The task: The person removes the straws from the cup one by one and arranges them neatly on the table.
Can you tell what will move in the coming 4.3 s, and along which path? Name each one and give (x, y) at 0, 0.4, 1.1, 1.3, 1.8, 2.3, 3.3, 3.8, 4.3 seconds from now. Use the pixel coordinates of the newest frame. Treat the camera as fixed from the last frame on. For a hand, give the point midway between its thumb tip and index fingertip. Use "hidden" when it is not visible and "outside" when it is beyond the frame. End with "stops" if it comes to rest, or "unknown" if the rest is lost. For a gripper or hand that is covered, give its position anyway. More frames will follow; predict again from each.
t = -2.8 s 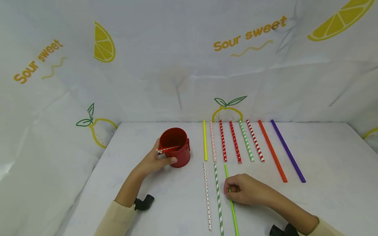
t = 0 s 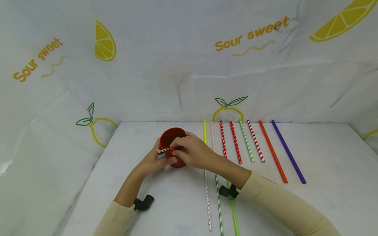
plain red straw: (172, 149) (172, 142) (182, 134) (187, 130) (203, 125) (202, 145) (225, 183) (238, 194) (246, 200)
right hand: (177, 152) (177, 150) (184, 139) (188, 134) (204, 127) (207, 142) (227, 175) (236, 186) (247, 201)

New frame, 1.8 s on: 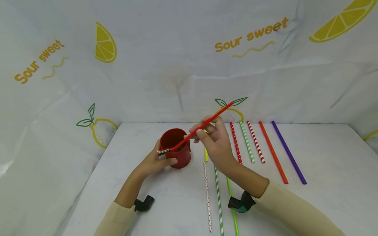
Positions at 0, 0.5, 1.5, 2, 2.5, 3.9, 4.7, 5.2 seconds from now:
plain red straw: (203, 126) (202, 146) (225, 183) (238, 195) (246, 201) stops
right hand: (203, 128) (207, 143) (227, 176) (236, 187) (247, 201) (246, 197) (216, 162) (185, 148)

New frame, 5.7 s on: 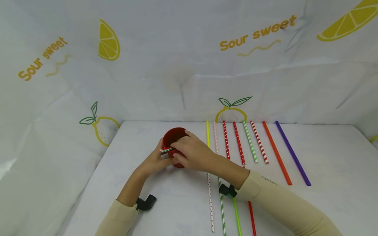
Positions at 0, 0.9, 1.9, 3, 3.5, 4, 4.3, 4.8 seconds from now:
green and white striped straw: (168, 151) (172, 148) (182, 136) (203, 130) (211, 142) (225, 157) (232, 166) (249, 184)
right hand: (177, 151) (178, 152) (183, 145) (204, 132) (215, 140) (229, 149) (235, 152) (249, 176)

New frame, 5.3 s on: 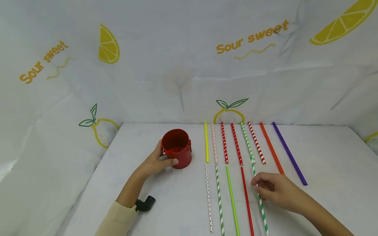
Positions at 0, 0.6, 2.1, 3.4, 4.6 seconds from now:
plain red straw: (171, 151) (171, 151) (171, 151) (172, 149) (198, 129)
right hand: (258, 190) (263, 199) (202, 153) (177, 153) (200, 130)

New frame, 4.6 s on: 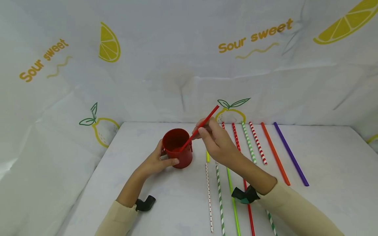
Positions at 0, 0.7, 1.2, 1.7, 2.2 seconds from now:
plain red straw: (199, 128) (210, 160) (242, 185) (275, 199) (279, 203)
right hand: (202, 130) (211, 154) (237, 174) (270, 190) (277, 198)

